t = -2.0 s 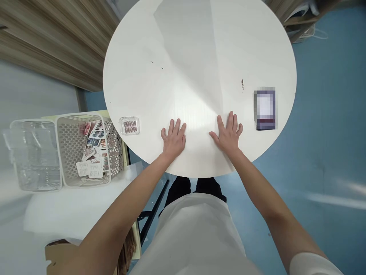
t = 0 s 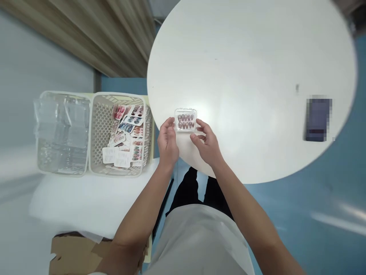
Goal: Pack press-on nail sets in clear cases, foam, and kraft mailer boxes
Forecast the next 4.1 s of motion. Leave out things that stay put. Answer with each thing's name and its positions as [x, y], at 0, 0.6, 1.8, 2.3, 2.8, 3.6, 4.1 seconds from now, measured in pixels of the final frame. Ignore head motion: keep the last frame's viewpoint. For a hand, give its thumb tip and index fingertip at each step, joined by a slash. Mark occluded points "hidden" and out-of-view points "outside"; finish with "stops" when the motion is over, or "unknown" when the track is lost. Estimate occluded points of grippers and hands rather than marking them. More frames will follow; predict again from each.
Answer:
clear case of press-on nails: [186, 121] [248, 154] [239, 151] [239, 151] [239, 151] [238, 151] hidden
white foam wrapping sheet: [240, 111] [240, 111] [238, 127] [235, 121] [234, 123] [235, 125] [234, 133]
left hand: [171, 128]/[172, 117] [235, 156]/[236, 149] [226, 171]/[228, 168] [220, 154]/[220, 156] [213, 150]/[212, 150] [230, 161]/[235, 149] [230, 167]/[232, 161]
right hand: [193, 135]/[197, 118] [262, 172]/[258, 153] [246, 173]/[244, 169] [258, 155]/[255, 157] [246, 155]/[244, 158] [244, 158]/[244, 149] [235, 168]/[231, 161]

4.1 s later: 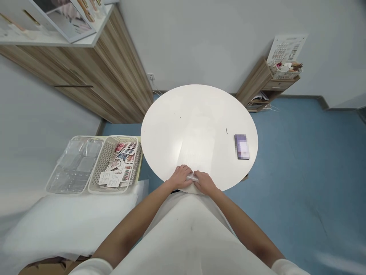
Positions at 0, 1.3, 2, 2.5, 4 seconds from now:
white foam wrapping sheet: [194, 157] [196, 150] [195, 152] [194, 150] [192, 153]
left hand: [190, 180]/[193, 176] [187, 164]/[191, 155] [192, 179]/[195, 167] [192, 171]/[192, 162] [188, 173]/[190, 159]
right hand: [196, 181]/[193, 177] [203, 162]/[200, 162] [202, 177]/[202, 166] [197, 171]/[196, 168] [194, 174]/[192, 162]

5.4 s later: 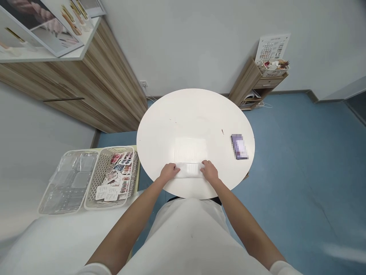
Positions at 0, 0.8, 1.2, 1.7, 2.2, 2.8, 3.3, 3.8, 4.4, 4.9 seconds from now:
white foam wrapping sheet: [190, 160] [190, 163] [188, 166] [188, 166] [190, 165] [190, 166] [191, 166] [187, 164] stops
left hand: [179, 170]/[174, 173] [188, 181]/[190, 170] [187, 178]/[187, 175] [176, 171]/[172, 177] [180, 172]/[179, 167] [191, 184]/[193, 170] [192, 185]/[194, 171] [193, 184]/[194, 170] [191, 187]/[195, 176] [181, 178]/[169, 176]
right hand: [202, 169]/[201, 164] [196, 181]/[192, 172] [194, 179]/[193, 176] [199, 168]/[201, 169] [204, 173]/[204, 169] [200, 169]/[202, 165] [203, 168]/[204, 166] [196, 170]/[194, 166] [196, 179]/[196, 164] [188, 181]/[191, 165]

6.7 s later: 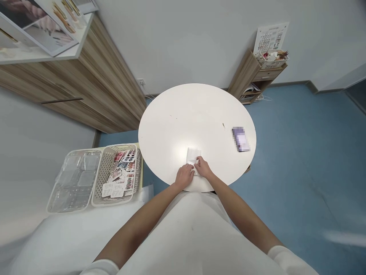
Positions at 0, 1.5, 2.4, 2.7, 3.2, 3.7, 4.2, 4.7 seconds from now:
white foam wrapping sheet: [193, 160] [194, 162] [192, 160] [192, 160] [169, 154] [154, 149] stops
left hand: [195, 172]/[196, 171] [192, 168]/[192, 162] [189, 165]/[182, 165] [189, 168]/[186, 166] [169, 166]/[164, 161] [155, 163]/[149, 155] [157, 166]/[148, 157] [172, 188]/[171, 181]
right hand: [196, 165]/[195, 160] [195, 169]/[196, 168] [198, 173]/[197, 162] [198, 173]/[197, 161] [174, 169]/[174, 156] [160, 165]/[159, 152] [159, 168]/[159, 152] [179, 183]/[176, 170]

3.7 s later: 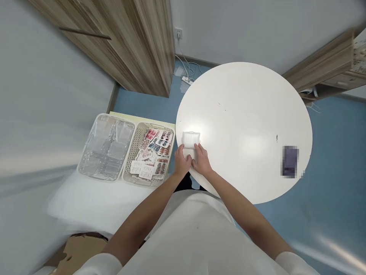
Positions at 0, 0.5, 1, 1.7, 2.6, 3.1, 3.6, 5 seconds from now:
kraft cardboard mailer box: [80, 254] [80, 254] [80, 254] [80, 254] [80, 254] [106, 252] [114, 248] [230, 169]
left hand: [189, 155]/[184, 144] [191, 160]/[184, 147] [205, 191]/[203, 182] [177, 249]/[174, 235] outside/[133, 273] outside outside [203, 203]/[199, 193]
right hand: [193, 160]/[196, 145] [193, 163]/[197, 145] [213, 188]/[211, 171] [168, 229]/[163, 211] [132, 263]/[121, 251] [113, 274]/[107, 248] unknown

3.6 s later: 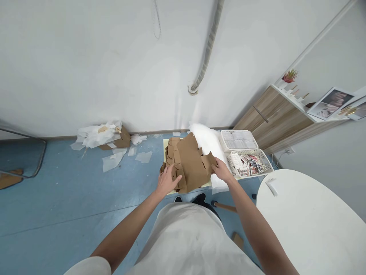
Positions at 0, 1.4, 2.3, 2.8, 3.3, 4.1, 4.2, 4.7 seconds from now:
kraft cardboard mailer box: [189, 163] [301, 239] [306, 255] [301, 253] [290, 244] [290, 242] [291, 245] [283, 243]
left hand: [181, 177]/[176, 166] [271, 214]/[271, 207] [286, 220]/[288, 218] [287, 238]/[288, 235] [277, 243]/[285, 249] [279, 240]/[299, 241] [276, 240]/[296, 242] [265, 234]/[289, 232]

